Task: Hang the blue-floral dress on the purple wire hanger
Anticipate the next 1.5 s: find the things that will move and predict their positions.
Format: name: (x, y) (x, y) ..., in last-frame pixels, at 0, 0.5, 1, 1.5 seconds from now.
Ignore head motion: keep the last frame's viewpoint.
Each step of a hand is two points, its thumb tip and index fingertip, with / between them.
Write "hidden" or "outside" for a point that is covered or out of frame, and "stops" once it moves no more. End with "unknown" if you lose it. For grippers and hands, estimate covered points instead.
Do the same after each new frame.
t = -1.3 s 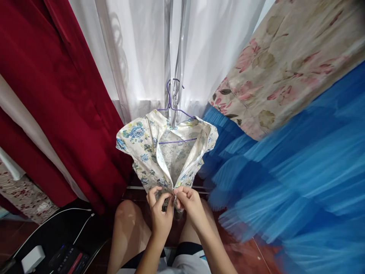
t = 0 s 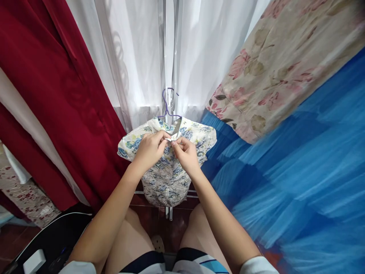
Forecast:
blue-floral dress: (167, 166) (164, 160) (170, 176) (170, 210)
left hand: (167, 141)/(171, 140) (116, 120)/(116, 122) (142, 151)/(142, 154) (167, 181)/(170, 171)
right hand: (171, 141)/(175, 147) (170, 157)/(174, 163) (179, 185)/(182, 188) (168, 195)/(165, 196)

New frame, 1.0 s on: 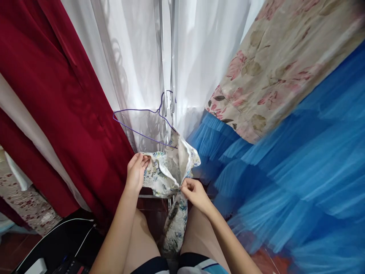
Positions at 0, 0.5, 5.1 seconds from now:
blue-floral dress: (171, 179) (172, 215) (170, 180)
left hand: (142, 154)/(143, 158) (169, 185)/(171, 174) unknown
right hand: (181, 188)/(184, 192) (170, 199)/(167, 201) (183, 195)/(182, 195)

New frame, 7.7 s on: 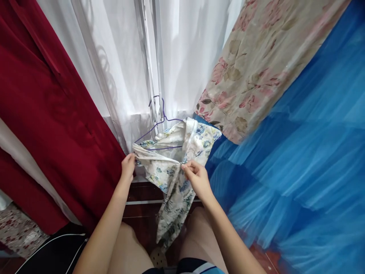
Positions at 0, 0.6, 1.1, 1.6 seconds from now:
blue-floral dress: (177, 167) (186, 177) (179, 217) (160, 200)
left hand: (135, 153)/(137, 156) (169, 165)/(172, 167) (171, 202)/(178, 198) (124, 165)/(126, 162)
right hand: (183, 166)/(186, 173) (194, 191)/(195, 189) (176, 196)/(174, 194) (184, 174)/(179, 167)

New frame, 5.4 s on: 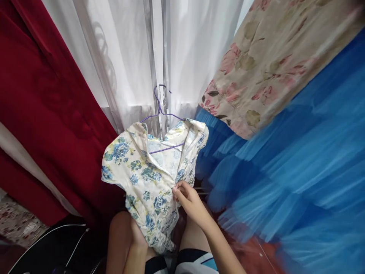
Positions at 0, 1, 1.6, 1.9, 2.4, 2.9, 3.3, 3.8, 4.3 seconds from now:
blue-floral dress: (157, 179) (158, 167) (157, 167) (159, 152) (177, 176) (190, 204) (177, 172) (169, 162) (171, 160)
left hand: (159, 199)/(156, 186) (162, 200)/(167, 202) (155, 129)/(158, 132) (94, 130)/(100, 131) (158, 154)/(160, 158) (179, 196)/(182, 189) (154, 167)/(157, 170) (120, 158)/(123, 159) (129, 120)/(125, 120)
right hand: (175, 188)/(175, 193) (160, 126)/(161, 137) (159, 136)/(163, 143) (163, 160)/(167, 165) (171, 191)/(172, 184) (194, 173)/(193, 176) (189, 121)/(190, 121) (178, 125)/(177, 124) (193, 121)/(189, 131)

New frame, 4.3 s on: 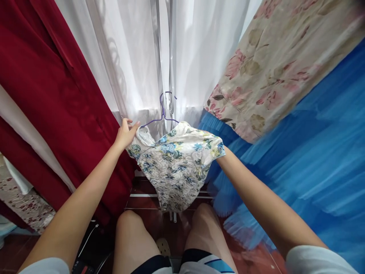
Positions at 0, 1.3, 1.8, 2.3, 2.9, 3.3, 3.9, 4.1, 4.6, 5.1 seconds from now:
blue-floral dress: (176, 161) hidden (154, 170) (162, 171) (170, 172) (175, 166) (175, 160) (174, 163) (178, 169) (178, 152)
purple wire hanger: (163, 122) hidden (190, 136) (171, 126) (177, 131) stops
right hand: (197, 125)/(193, 135) (198, 160)/(180, 133) (191, 162)/(202, 126) (186, 149)/(183, 114) (176, 200)/(178, 209) (178, 201)/(182, 212) (182, 158)/(184, 166) (179, 127)/(179, 135) (178, 135)/(181, 143) (183, 158)/(187, 163)

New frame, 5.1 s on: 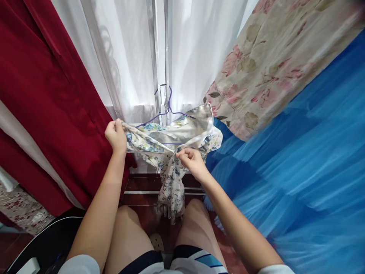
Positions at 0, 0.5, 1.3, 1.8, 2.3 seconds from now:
blue-floral dress: (171, 148) (186, 169) (183, 203) (179, 219) (164, 175)
left hand: (119, 121)/(124, 125) (150, 156)/(151, 161) (183, 185)/(191, 180) (149, 205)/(141, 208) (121, 141)/(125, 142)
right hand: (176, 154)/(180, 160) (200, 170)/(204, 178) (191, 200)/(178, 189) (211, 202)/(193, 188) (193, 164)/(189, 158)

